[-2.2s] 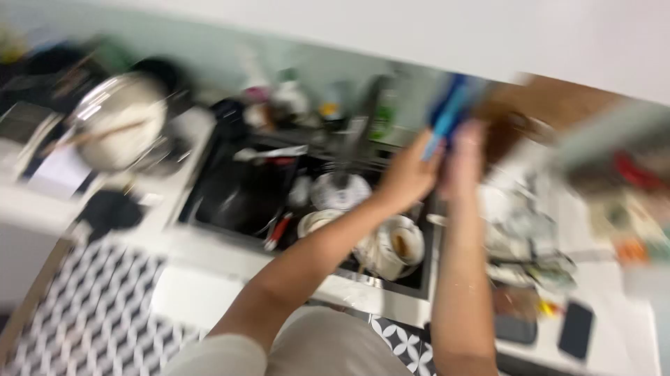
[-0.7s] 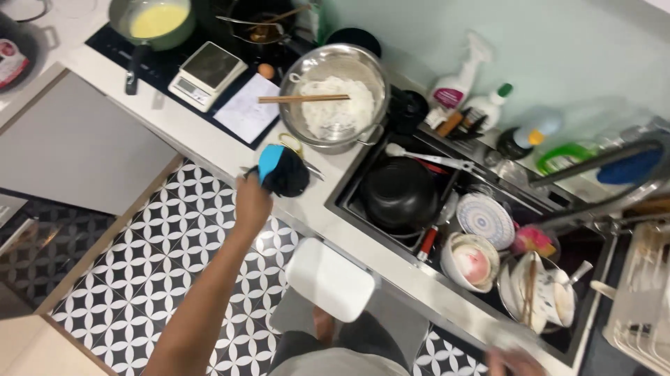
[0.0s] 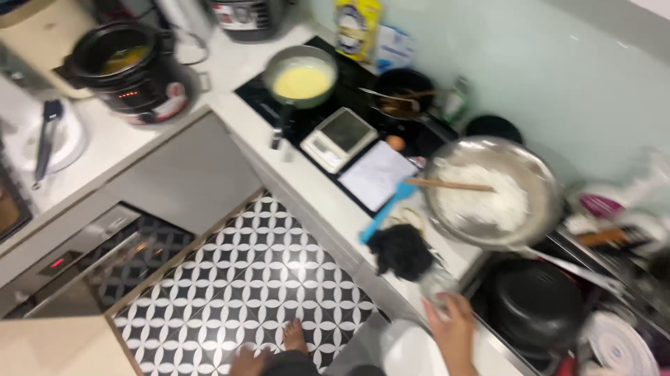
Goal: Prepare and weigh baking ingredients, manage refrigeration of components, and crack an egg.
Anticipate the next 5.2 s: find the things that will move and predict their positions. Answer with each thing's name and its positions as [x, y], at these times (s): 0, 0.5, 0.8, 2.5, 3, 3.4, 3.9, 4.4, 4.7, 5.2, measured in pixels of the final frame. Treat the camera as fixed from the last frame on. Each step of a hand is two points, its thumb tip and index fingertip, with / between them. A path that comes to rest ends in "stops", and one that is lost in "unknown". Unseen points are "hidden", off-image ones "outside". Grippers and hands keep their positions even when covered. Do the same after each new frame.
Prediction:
clear plastic piping bag: hidden hidden hidden hidden hidden hidden outside [151, 229] [152, 295] [154, 372]
black-tipped metal tongs: [46, 141] [46, 141] [46, 141] [46, 141] [46, 141] [46, 141] [46, 141] [46, 141] [46, 141] [114, 163]
left hand: [274, 323]/[266, 314] [191, 144]/[188, 118] outside outside outside outside outside outside outside [122, 206]/[109, 192]
right hand: [422, 299]/[436, 291] [384, 287]/[379, 278] [324, 252]/[321, 233] unknown

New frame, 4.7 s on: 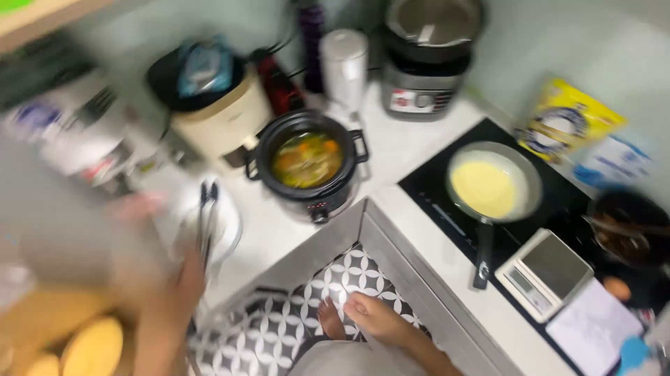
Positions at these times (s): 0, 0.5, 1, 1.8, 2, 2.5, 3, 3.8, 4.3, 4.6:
clear plastic piping bag: [380, 341] outside outside [231, 331] [231, 297] hidden hidden outside stops
black-tipped metal tongs: [206, 221] [251, 182] outside outside outside outside [270, 312] [271, 273] [223, 286] [260, 281]
glass oven door: [224, 317] [224, 317] [224, 317] [224, 317] [168, 338] outside [266, 363] stops
baking mold tray: hidden hidden hidden hidden hidden [202, 298] [245, 281] [265, 247] [249, 255] [241, 265]
left hand: [205, 224]/[193, 205] [248, 217]/[239, 200] outside outside outside outside [268, 298]/[254, 296] [250, 272]/[244, 263] [198, 281]/[198, 278] [255, 271]/[244, 273]
right hand: [343, 313]/[349, 318] outside outside [201, 301]/[205, 284] [204, 267]/[209, 262] outside outside outside [339, 375]/outside [338, 375]/outside

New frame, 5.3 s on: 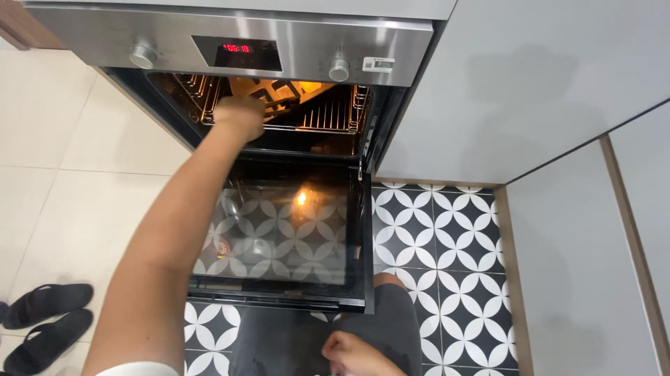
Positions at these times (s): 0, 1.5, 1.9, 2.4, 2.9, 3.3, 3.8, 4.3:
clear plastic piping bag: hidden [323, 179] [368, 206] [450, 254] [590, 336] outside outside outside
black-tipped metal tongs: [278, 107] [128, 330] outside [368, 77] [459, 68] stops
glass oven door: [277, 235] [273, 180] [244, 172] [244, 172] hidden hidden hidden hidden
baking mold tray: [281, 91] [267, 151] [267, 151] hidden hidden hidden hidden hidden
left hand: [254, 122]/[253, 115] [163, 356]/[180, 339] [136, 365]/[180, 341] [340, 149]/[333, 149] [509, 259]/[530, 251] outside outside outside
right hand: [323, 352]/[327, 357] [324, 149]/[325, 145] outside [368, 345]/[365, 347] [628, 362]/[651, 339] outside outside outside

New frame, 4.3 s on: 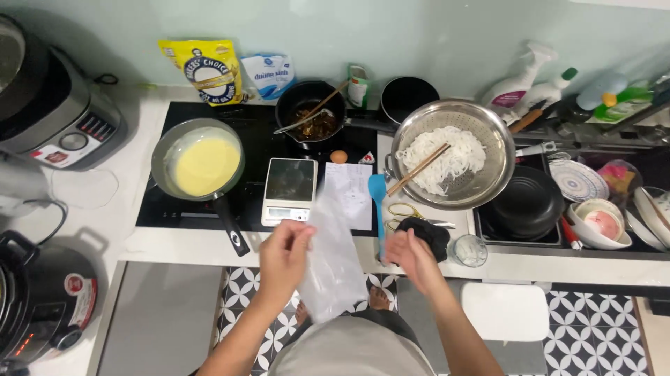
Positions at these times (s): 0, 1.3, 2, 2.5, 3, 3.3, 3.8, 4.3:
clear plastic piping bag: [330, 261] [320, 262] [391, 202] [522, 225] [533, 206] [511, 211] [496, 231] [480, 244]
left hand: [307, 228]/[306, 230] [320, 266]/[317, 267] [386, 270]/[393, 249] [453, 281]/[464, 259] [457, 252]/[459, 240] [464, 257]/[469, 243] [430, 274]/[442, 245] [435, 282]/[433, 249]
right hand: [412, 231]/[390, 244] [359, 235]/[365, 231] [395, 285]/[389, 276] [457, 297]/[454, 281] [468, 281]/[455, 270] [441, 277]/[439, 278] [466, 278]/[461, 250] [464, 271]/[474, 239]

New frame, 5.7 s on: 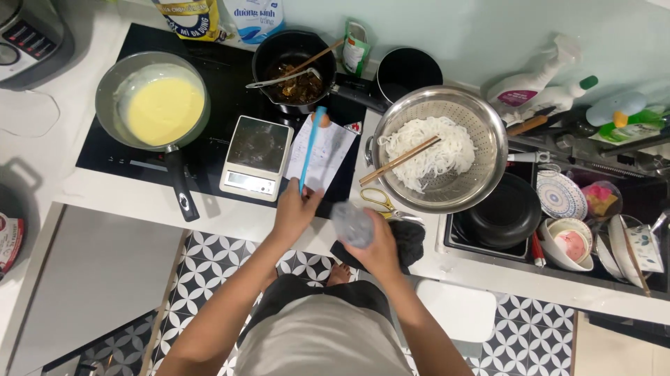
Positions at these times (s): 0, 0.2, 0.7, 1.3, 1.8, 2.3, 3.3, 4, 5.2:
blue silicone spatula: [310, 149] [295, 156] [295, 149] [202, 188] [159, 162] [228, 191] [227, 168] [277, 131] [239, 117]
clear drinking glass: [354, 227] [329, 201] [331, 200] [312, 240] [312, 240] [312, 240] [314, 143] [278, 199] [278, 199]
clear plastic piping bag: [352, 222] [327, 197] [328, 196] [314, 235] [314, 235] [314, 235] [311, 136] [270, 196] [270, 196]
saucepan of yellow custard: [153, 101] [153, 101] [153, 101] [153, 101] [235, 157] [235, 151] [256, 152] [248, 163] [288, 160]
left hand: [315, 191]/[303, 193] [330, 204]/[309, 201] [319, 188]/[305, 189] [215, 233]/[219, 233] [141, 219]/[140, 210] [264, 232]/[239, 230] [259, 217]/[241, 218] [287, 183]/[268, 181] [202, 139]/[203, 123]
right hand: [342, 240]/[365, 209] [322, 219]/[341, 186] [310, 215]/[326, 202] [309, 227]/[311, 227] [262, 226]/[267, 245] [339, 224]/[358, 197] [329, 172]/[361, 135] [312, 231]/[311, 225] [322, 255]/[329, 270]

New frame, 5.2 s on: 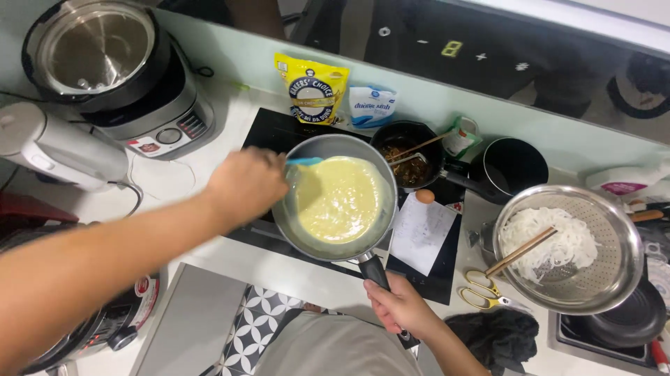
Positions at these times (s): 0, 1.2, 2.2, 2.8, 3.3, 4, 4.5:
blue silicone spatula: [300, 162] [391, 166] [345, 153] [342, 186] [340, 185] [340, 189] [341, 183]
saucepan of yellow custard: [335, 196] [371, 194] [381, 176] [390, 177] [388, 181] [380, 180] [378, 178]
left hand: [268, 181]/[269, 168] [356, 170]/[351, 167] [310, 159]/[313, 150] [299, 198]/[320, 182] [299, 206]/[318, 185] [294, 206]/[317, 187] [311, 189]/[311, 185]
right hand: [368, 282]/[375, 296] [391, 278]/[397, 294] [395, 266]/[405, 282] [399, 262]/[405, 277] [398, 264]/[405, 278] [394, 261]/[401, 275] [392, 260]/[401, 271]

